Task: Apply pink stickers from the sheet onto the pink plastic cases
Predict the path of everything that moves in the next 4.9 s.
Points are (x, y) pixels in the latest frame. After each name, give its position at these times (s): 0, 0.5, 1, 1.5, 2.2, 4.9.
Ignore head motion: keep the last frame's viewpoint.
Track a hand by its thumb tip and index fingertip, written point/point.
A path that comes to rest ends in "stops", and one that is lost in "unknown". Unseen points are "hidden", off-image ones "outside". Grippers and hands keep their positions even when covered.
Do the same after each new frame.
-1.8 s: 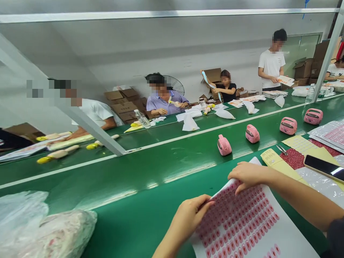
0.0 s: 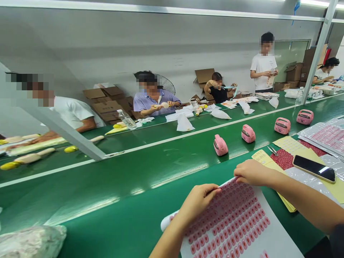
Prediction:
sheet of pink stickers: (228, 224) (230, 226) (226, 231) (226, 228) (229, 231) (237, 186)
left hand: (221, 189)/(222, 198) (227, 184)/(231, 188) (221, 191)/(224, 192) (210, 196)/(214, 197) (199, 202)/(196, 208) unknown
right hand: (237, 181)/(238, 180) (233, 182)/(233, 184) (229, 186)/(230, 187) (234, 180)/(238, 181) (241, 172)/(243, 173) (262, 157)/(261, 157)

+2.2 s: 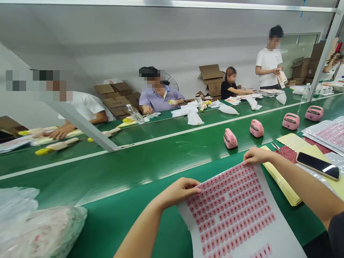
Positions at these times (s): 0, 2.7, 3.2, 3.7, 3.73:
sheet of pink stickers: (234, 214) (241, 175) stops
pink plastic case: (230, 139) hidden hidden (222, 188) (221, 188)
right hand: (244, 165)/(246, 167) (265, 152)/(264, 152) (265, 153)/(263, 154) (252, 154)/(255, 158) (249, 158)/(252, 161)

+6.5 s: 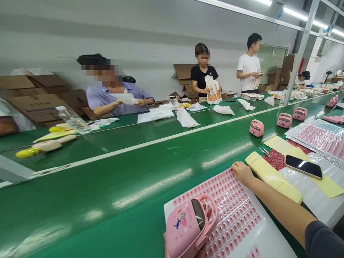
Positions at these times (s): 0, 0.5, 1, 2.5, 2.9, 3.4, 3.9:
pink plastic case: (190, 226) (186, 234) (188, 235) (190, 235) (187, 242) (189, 245) (197, 248)
left hand: (175, 233)/(177, 218) (160, 243)/(179, 221) (163, 246)/(180, 223) (173, 240)/(187, 220) (170, 245)/(187, 223) outside/(191, 228) outside/(181, 226)
right hand: (234, 170)/(230, 172) (204, 219)/(207, 218) (197, 235)/(205, 234) (209, 206)/(201, 202) (231, 174)/(228, 173) (232, 180)/(231, 178) (224, 180)/(227, 178)

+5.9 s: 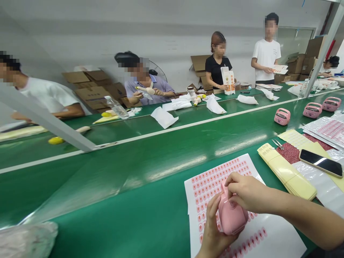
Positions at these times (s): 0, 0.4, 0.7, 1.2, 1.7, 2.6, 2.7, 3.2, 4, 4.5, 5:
sheet of pink stickers: (250, 219) (250, 219) (250, 219) (250, 219) (250, 219) (229, 205) (229, 204) (234, 213) (236, 216) (228, 215) (253, 219)
pink plastic case: (232, 212) (232, 214) (233, 214) (238, 217) (230, 216) (226, 139) (238, 135) stops
left hand: (235, 222)/(217, 198) (236, 224)/(218, 200) (237, 225)/(219, 200) outside/(219, 216) outside/(212, 205) (191, 194)/(189, 192) (193, 194)/(195, 192) (196, 199)/(199, 196) (190, 205)/(185, 215) (179, 211)/(162, 199) (218, 203)/(221, 195)
right hand: (232, 198)/(229, 202) (230, 201)/(227, 204) (233, 196)/(223, 195) (228, 209)/(223, 190) (228, 198)/(228, 197) (226, 142)/(224, 138) (217, 157)/(214, 151) (207, 190)/(203, 176) (215, 194)/(207, 180) (217, 184)/(219, 184) (225, 193)/(232, 192)

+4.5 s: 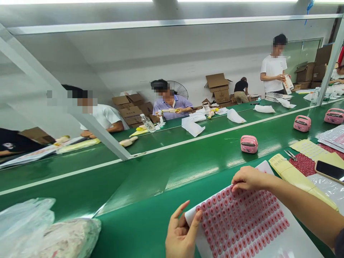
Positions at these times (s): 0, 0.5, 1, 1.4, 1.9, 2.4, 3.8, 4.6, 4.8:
sheet of pink stickers: (242, 221) (266, 225) (259, 228) (259, 225) (259, 224) (255, 228) (248, 214) (243, 209) (241, 210)
left hand: (199, 211)/(185, 200) (233, 204)/(234, 199) (233, 203)/(234, 198) (234, 196)/(237, 202) (245, 191)/(250, 192) (245, 190)/(245, 193) (217, 183)/(210, 188) (204, 196)/(201, 193) (201, 198)/(198, 196)
right hand: (231, 190)/(232, 190) (238, 199)/(245, 198) (246, 196)/(248, 196) (258, 186)/(259, 186) (256, 189)/(258, 187) (255, 187)/(253, 188) (248, 168)/(252, 171) (267, 164)/(270, 164) (267, 168)/(269, 159)

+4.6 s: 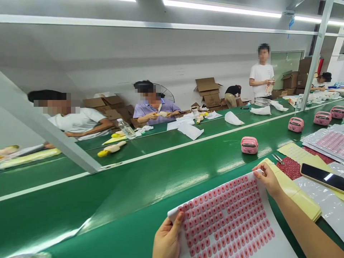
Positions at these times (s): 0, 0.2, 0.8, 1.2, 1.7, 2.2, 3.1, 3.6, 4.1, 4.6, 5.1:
sheet of pink stickers: (228, 224) (226, 226) (229, 229) (240, 240) (241, 252) outside (226, 247) (226, 247) (203, 194) (223, 231) (222, 226)
left hand: (185, 213)/(183, 209) (181, 216)/(180, 213) (169, 224)/(168, 221) (230, 215)/(228, 196) (234, 216)/(236, 215) (225, 239)/(233, 224) (207, 214)/(209, 217) (206, 222)/(213, 224) (158, 195)/(167, 186) unknown
right hand: (254, 171)/(258, 171) (254, 176)/(257, 166) (262, 170)/(263, 180) (257, 182)/(255, 192) (257, 195)/(255, 207) (245, 219)/(244, 226) (235, 202)/(235, 203) (235, 209)/(242, 206) (239, 175)/(238, 172) (260, 202)/(249, 207) outside/(237, 239)

